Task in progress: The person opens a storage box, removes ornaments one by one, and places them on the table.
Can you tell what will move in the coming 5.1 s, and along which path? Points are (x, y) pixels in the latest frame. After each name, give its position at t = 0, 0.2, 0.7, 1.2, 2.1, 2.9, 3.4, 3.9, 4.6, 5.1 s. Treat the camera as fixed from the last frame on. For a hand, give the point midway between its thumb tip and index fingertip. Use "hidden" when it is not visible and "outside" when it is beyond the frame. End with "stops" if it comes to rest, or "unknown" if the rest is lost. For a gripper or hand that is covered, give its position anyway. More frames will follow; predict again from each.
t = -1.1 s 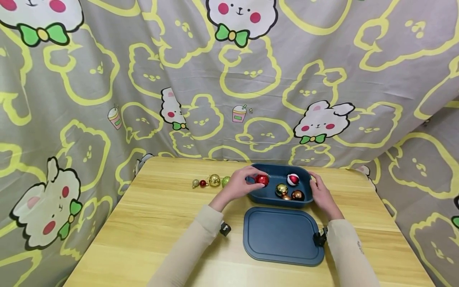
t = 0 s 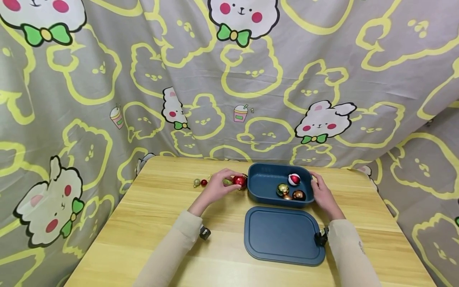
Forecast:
shiny red ball ornament: (240, 182) (238, 184) (238, 190) (239, 193) stops
left hand: (242, 182) (241, 185) (241, 191) (241, 194) (242, 197) (241, 195) (241, 185) (259, 181) (284, 183) (291, 187)

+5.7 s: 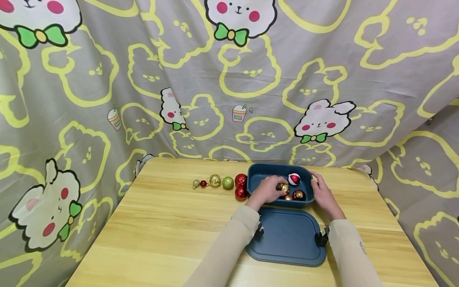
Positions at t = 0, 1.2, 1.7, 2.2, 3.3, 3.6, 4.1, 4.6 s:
shiny gold ball ornament: (283, 189) (286, 181) (287, 179) (284, 179) (263, 176) (257, 176) (245, 176) (236, 179)
left hand: (289, 189) (290, 181) (290, 179) (288, 178) (267, 177) (260, 176) (247, 177) (237, 180)

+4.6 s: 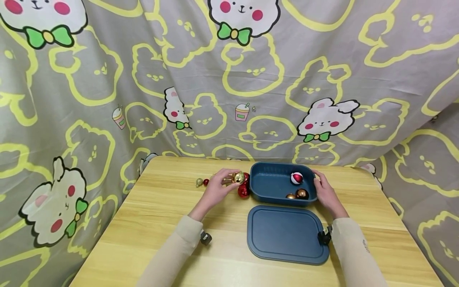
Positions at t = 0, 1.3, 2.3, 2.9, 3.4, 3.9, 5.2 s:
shiny gold ball ornament: (239, 178) (230, 188) (230, 193) (230, 192) (230, 192) (228, 192) hidden
left hand: (240, 179) (230, 189) (232, 193) (232, 193) (231, 192) (229, 191) (262, 180)

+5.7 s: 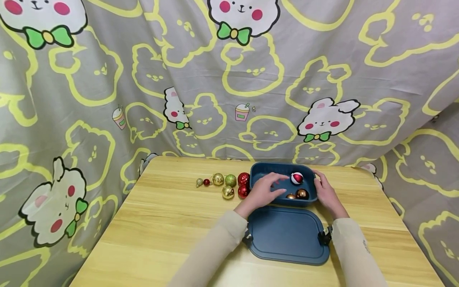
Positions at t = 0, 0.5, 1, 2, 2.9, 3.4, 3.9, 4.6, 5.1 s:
large copper ball ornament: (302, 194) (302, 194) (302, 194) (302, 193) (303, 187) (303, 185) (302, 181) (300, 176) (290, 172)
left hand: (289, 185) (308, 190) (311, 194) (311, 197) (308, 187) (307, 184) (306, 179) (303, 175) (293, 172)

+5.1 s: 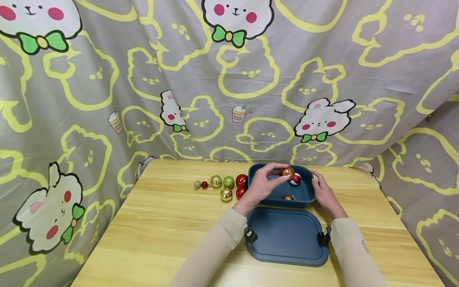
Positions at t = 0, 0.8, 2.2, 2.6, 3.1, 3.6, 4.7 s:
large copper ball ornament: (288, 173) (269, 175) (222, 184) (214, 186) (211, 189) (211, 191) (214, 193)
left hand: (290, 173) (271, 175) (223, 184) (214, 186) (213, 188) (213, 190) (216, 193)

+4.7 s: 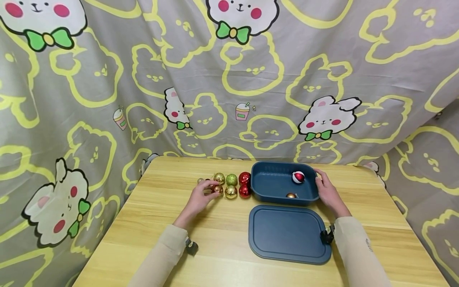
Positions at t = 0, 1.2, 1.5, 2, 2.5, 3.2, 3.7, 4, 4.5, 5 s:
left hand: (219, 190) (218, 191) (219, 187) (235, 184) (258, 180) (290, 185) (296, 191) stops

